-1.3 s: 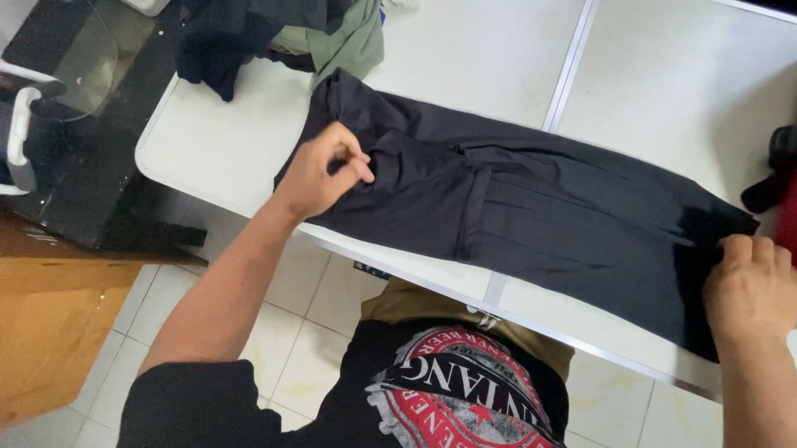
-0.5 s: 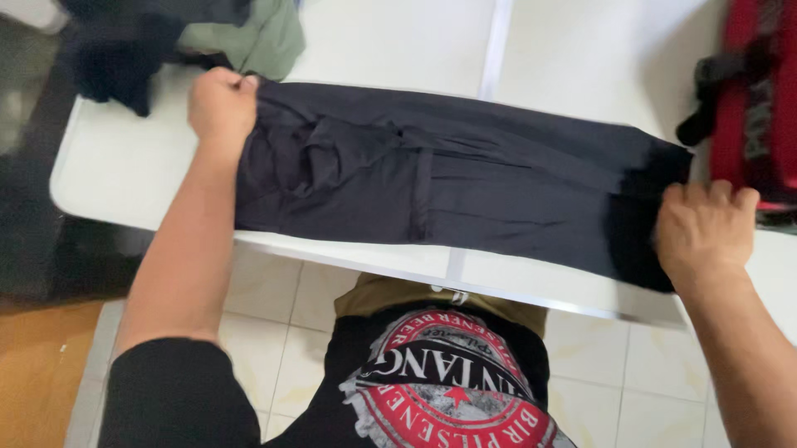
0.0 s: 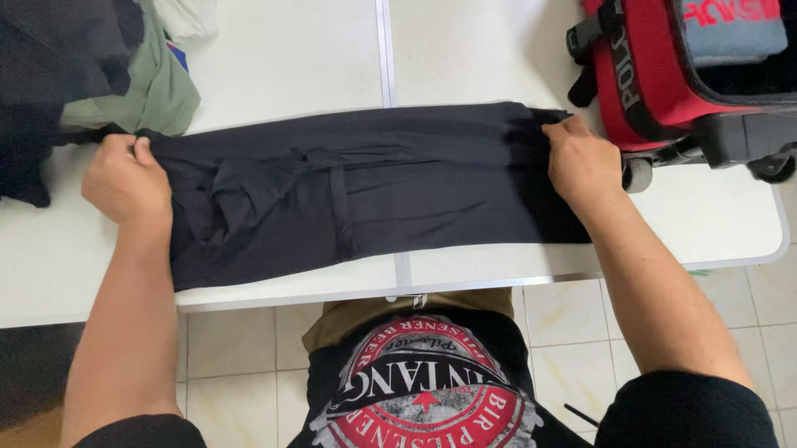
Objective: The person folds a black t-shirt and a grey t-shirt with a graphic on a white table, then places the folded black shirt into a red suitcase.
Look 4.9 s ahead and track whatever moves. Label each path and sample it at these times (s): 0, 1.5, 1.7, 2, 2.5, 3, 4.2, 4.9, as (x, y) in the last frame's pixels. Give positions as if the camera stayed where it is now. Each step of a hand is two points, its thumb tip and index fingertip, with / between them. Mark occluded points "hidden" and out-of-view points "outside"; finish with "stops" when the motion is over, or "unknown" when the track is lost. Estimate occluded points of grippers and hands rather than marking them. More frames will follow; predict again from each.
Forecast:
dark grey t-shirt with Boston graphic: (364, 183) (351, 185) (362, 184) (357, 187) (350, 203) (375, 192) (358, 198) (359, 192)
left hand: (143, 149)/(136, 154) (232, 176)/(216, 151) (227, 175)/(214, 153) (177, 168)/(172, 152) (292, 259)/(278, 252) (178, 146)/(162, 156) (161, 172)/(184, 161) (141, 167)/(155, 151)
right hand: (559, 144)/(553, 127) (537, 162)/(542, 143) (571, 148)/(573, 150) (557, 166)/(562, 154) (305, 246)/(258, 186) (299, 237)/(264, 223) (209, 327)/(199, 320) (231, 317)/(229, 312)

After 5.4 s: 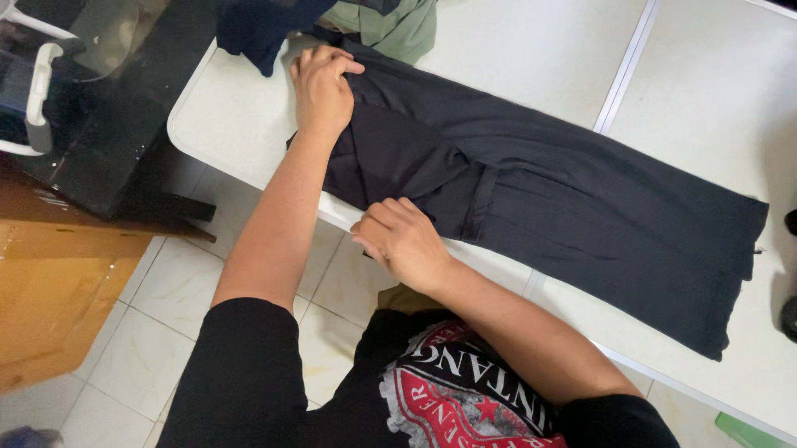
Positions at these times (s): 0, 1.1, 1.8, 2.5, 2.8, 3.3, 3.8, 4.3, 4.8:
left hand: (340, 77)/(360, 73) (340, 76)/(357, 71) (338, 76)/(360, 69) (356, 62)/(351, 52) (407, 113)/(422, 94) (425, 126)/(430, 99) (510, 176)/(521, 127) (509, 172)/(517, 126) (500, 164)/(501, 109)
right hand: (358, 237)/(364, 229) (410, 255)/(417, 239) (541, 74)/(536, 83) (575, 88)/(580, 83) (476, 186)/(481, 171) (546, 181)/(557, 174) (713, 199)/(743, 172) (677, 204)/(719, 172) (748, 225)/(791, 202)

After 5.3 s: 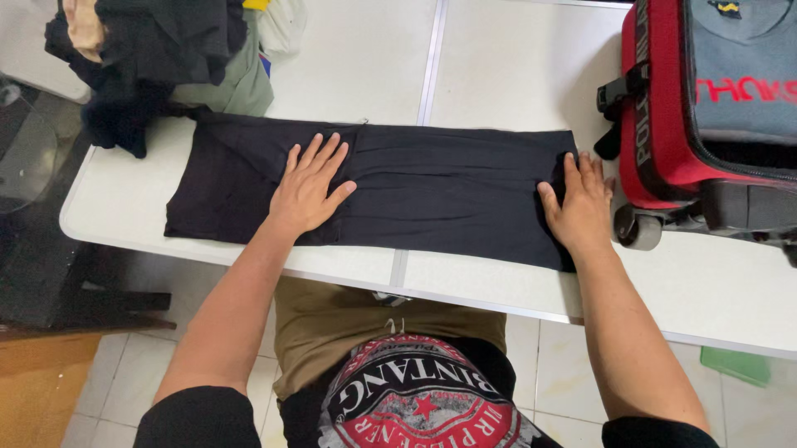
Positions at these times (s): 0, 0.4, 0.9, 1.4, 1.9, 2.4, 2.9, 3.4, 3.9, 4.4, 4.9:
dark grey t-shirt with Boston graphic: (380, 185) (376, 185) (371, 183) (372, 183) (370, 184) stops
left hand: (353, 185)/(343, 145) (354, 186)/(343, 145) (355, 185)/(344, 144) (357, 187)/(354, 150) (357, 186)/(354, 151) (355, 188)/(351, 152) (396, 170)/(376, 119) (464, 137)/(444, 105) (455, 128)/(436, 99) (461, 131)/(439, 97) (499, 159)/(475, 118)
right hand: (542, 186)/(573, 154) (542, 185)/(572, 155) (543, 187)/(560, 155) (449, 185)/(469, 148) (471, 161)/(499, 127) (469, 159)/(487, 131) (543, 192)/(570, 166) (554, 190)/(584, 170) (548, 190)/(577, 191) (557, 178)/(574, 180) (573, 185)/(546, 187)

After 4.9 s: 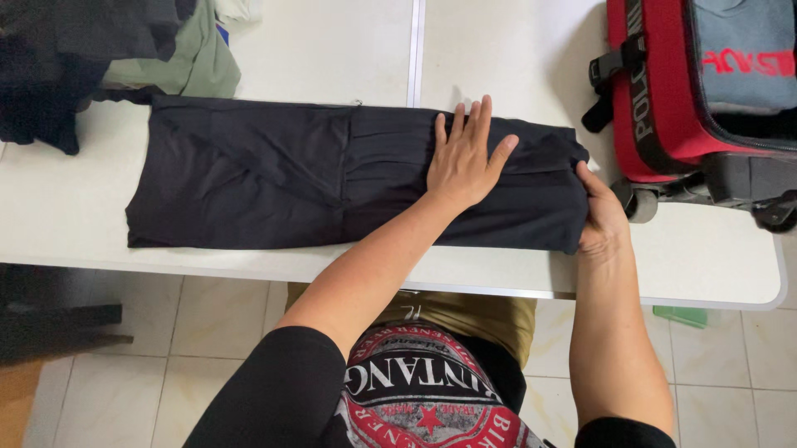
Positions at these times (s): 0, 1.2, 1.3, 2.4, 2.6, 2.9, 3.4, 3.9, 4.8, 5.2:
dark grey t-shirt with Boston graphic: (364, 175) (378, 177) (377, 178) (376, 151) (399, 54) (398, 129) (406, 148) (399, 172) (409, 182) (400, 183)
left hand: (514, 140)/(483, 96) (320, 154)/(308, 104) (320, 160)/(305, 104) (268, 138)/(258, 118) (240, 67)/(233, 42) (285, 148)/(288, 142) (243, 213)/(246, 176) (197, 177)/(190, 180) (244, 117)/(210, 104) (272, 161)/(256, 150)
right hand: (582, 164)/(552, 167) (538, 167)/(562, 132) (541, 166)/(565, 130) (560, 142)/(569, 132) (601, 97)/(621, 92) (567, 165)/(577, 140) (567, 214)/(579, 183) (569, 233)/(568, 217) (537, 161)/(547, 136) (526, 158)/(546, 123)

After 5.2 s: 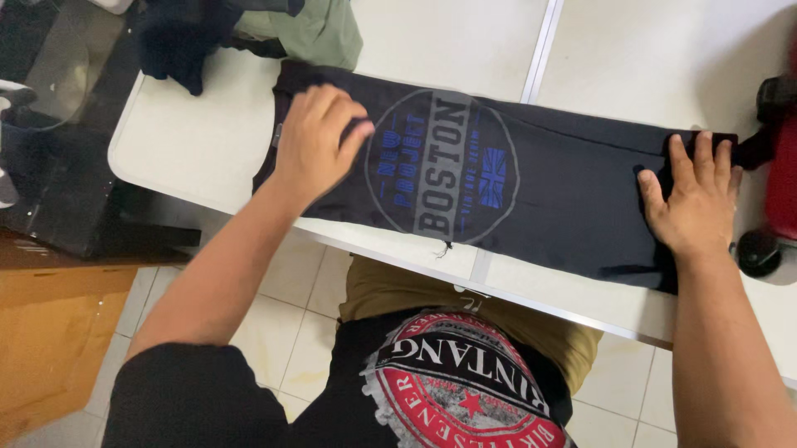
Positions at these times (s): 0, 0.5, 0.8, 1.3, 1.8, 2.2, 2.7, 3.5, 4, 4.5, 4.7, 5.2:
dark grey t-shirt with Boston graphic: (492, 177) (495, 169) (491, 169) (499, 167) (501, 168) (495, 168) (497, 178) (470, 179) (464, 177) (468, 174) (468, 167) (476, 168)
left hand: (369, 131)/(357, 118) (291, 200)/(289, 194) (396, 235)/(406, 213) (443, 239)/(448, 223) (441, 226)/(442, 217) (384, 227)/(381, 219) (316, 170)/(297, 128) (325, 103)/(315, 69) (327, 102)/(308, 62) (320, 102)/(315, 69) (398, 127)/(404, 102) (460, 171)/(456, 122)
right hand: (642, 174)/(678, 138) (645, 186)/(664, 164) (458, 257)/(442, 243) (465, 236)/(465, 230) (463, 229)/(468, 218) (475, 248)/(472, 233) (612, 224)/(633, 196) (700, 167)/(699, 160) (682, 172)/(695, 152) (697, 240)/(712, 237) (682, 268)/(708, 284) (715, 273)/(730, 275)

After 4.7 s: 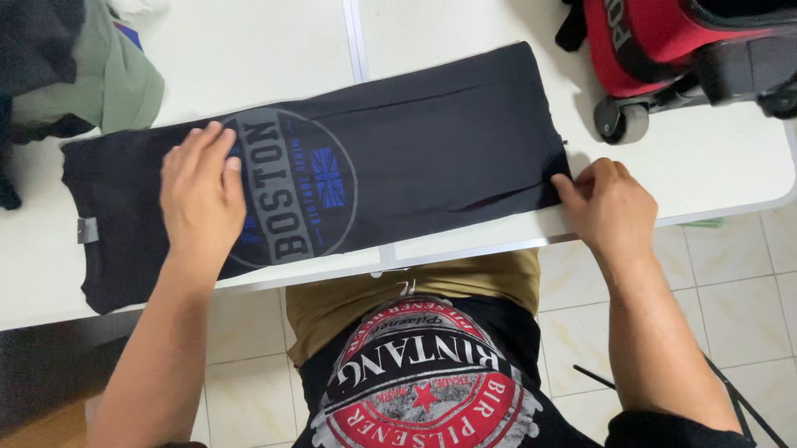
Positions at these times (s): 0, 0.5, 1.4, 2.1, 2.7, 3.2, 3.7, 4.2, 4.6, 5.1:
dark grey t-shirt with Boston graphic: (321, 172) (332, 169) (321, 167) (325, 174) (331, 173) (345, 175) (347, 177) (354, 174) stops
left hand: (235, 163)/(229, 136) (322, 177)/(296, 132) (533, 273)/(559, 218) (498, 271)/(497, 203) (493, 289)/(494, 221) (333, 197)/(296, 155) (218, 206)/(170, 175) (206, 173)/(165, 141) (169, 159)/(138, 127) (173, 162)/(139, 130)
right hand: (560, 178)/(585, 183) (587, 171)/(599, 168) (516, 52)/(531, 33) (444, 65)/(446, 46) (367, 81)/(364, 65) (423, 108)/(422, 67) (511, 108)/(534, 63) stops

